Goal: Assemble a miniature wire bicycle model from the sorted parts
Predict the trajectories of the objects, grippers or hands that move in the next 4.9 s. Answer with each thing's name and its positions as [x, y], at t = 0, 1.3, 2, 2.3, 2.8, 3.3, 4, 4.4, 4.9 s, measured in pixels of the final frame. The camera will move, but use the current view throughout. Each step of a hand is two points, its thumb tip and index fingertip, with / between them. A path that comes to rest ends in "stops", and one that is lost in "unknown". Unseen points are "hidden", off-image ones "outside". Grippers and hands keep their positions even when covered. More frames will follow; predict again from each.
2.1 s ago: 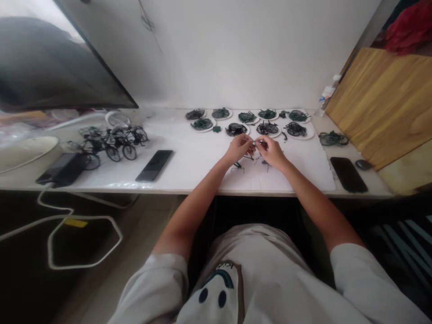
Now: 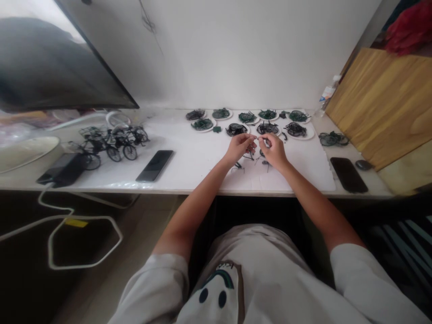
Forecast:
right hand: [259, 138]/[259, 141] [259, 137]/[261, 141] [258, 139]/[261, 141] [256, 141]/[260, 141] [257, 141]/[259, 142] [255, 143]/[258, 143] [254, 146]/[256, 145] stops

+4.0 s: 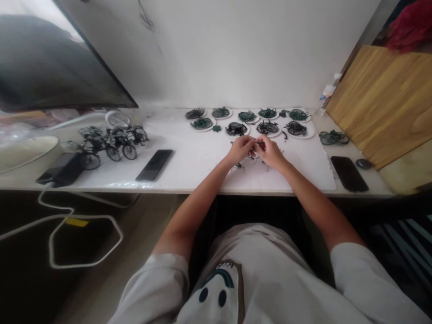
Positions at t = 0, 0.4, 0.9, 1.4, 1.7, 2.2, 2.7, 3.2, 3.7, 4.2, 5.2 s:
small black wire bicycle part: [254, 150] [253, 151] [253, 151] [253, 152] [254, 153] [254, 164] [254, 164] [254, 164] [254, 164] [254, 164] [257, 159]
left hand: [257, 139]/[255, 144] [256, 139]/[255, 145] [255, 140]/[255, 144] [256, 140]/[256, 144] [255, 143]/[256, 145] [255, 142]/[256, 144] [257, 139]/[254, 140] [254, 134]/[248, 134] [243, 126]/[241, 129] [234, 127]/[235, 129] [239, 127]/[240, 130]
right hand: [254, 145]/[256, 144] [255, 146]/[256, 144] [254, 147]/[256, 144] [254, 146]/[256, 145] [253, 147]/[255, 146] [254, 146]/[255, 145] [256, 142]/[257, 143] [256, 140]/[257, 145] [256, 144]/[255, 147] [248, 161]/[257, 162] [257, 162]/[260, 164]

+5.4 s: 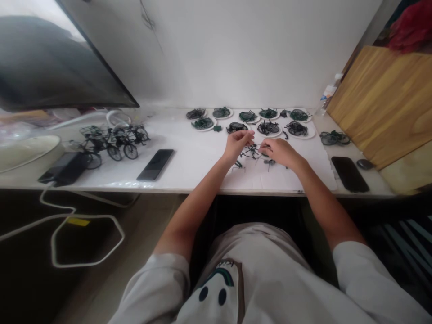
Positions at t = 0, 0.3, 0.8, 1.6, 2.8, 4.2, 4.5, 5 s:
small black wire bicycle part: [260, 151] [262, 143] [265, 135] [262, 137] [262, 141] [259, 139] [260, 136] [262, 135]
left hand: [254, 131]/[252, 136] [262, 145]/[260, 142] [261, 142]/[258, 140] [260, 139]/[258, 138] [260, 143]/[258, 144] [258, 135]/[254, 136] [260, 136]/[257, 137] [251, 153]/[237, 157]
right hand: [259, 151]/[260, 151] [262, 143]/[263, 144] [266, 134]/[265, 136] [262, 137]/[261, 139] [265, 136]/[267, 146] [258, 140]/[262, 141] stops

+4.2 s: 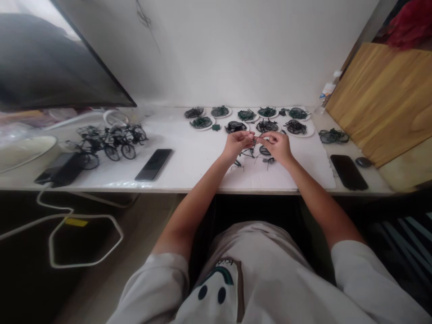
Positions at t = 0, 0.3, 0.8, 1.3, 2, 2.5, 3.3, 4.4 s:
green miniature bicycle frame: [248, 151] [248, 151] [248, 151] [248, 147] [251, 138] [251, 139] [252, 138] [250, 134]
left hand: [256, 134]/[253, 135] [258, 134]/[255, 136] [250, 152]/[236, 157] [250, 153]/[243, 157] [250, 139]/[244, 144] [248, 136]/[248, 139] [250, 132]/[250, 136] [254, 141]/[250, 138]

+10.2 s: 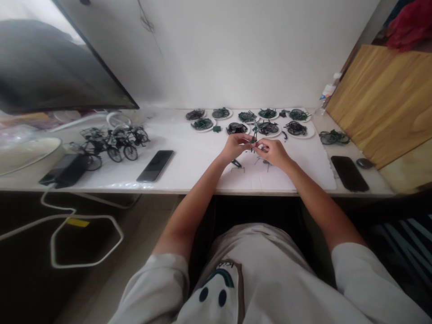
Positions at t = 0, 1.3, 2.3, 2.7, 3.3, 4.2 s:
green miniature bicycle frame: [254, 140] [257, 147] stops
left hand: [256, 146]/[254, 142] [259, 151]/[256, 150] [258, 152]/[256, 153] [256, 152]/[255, 154] stops
right hand: [252, 148]/[256, 149] [254, 154]/[262, 156] [254, 155]/[260, 158] stops

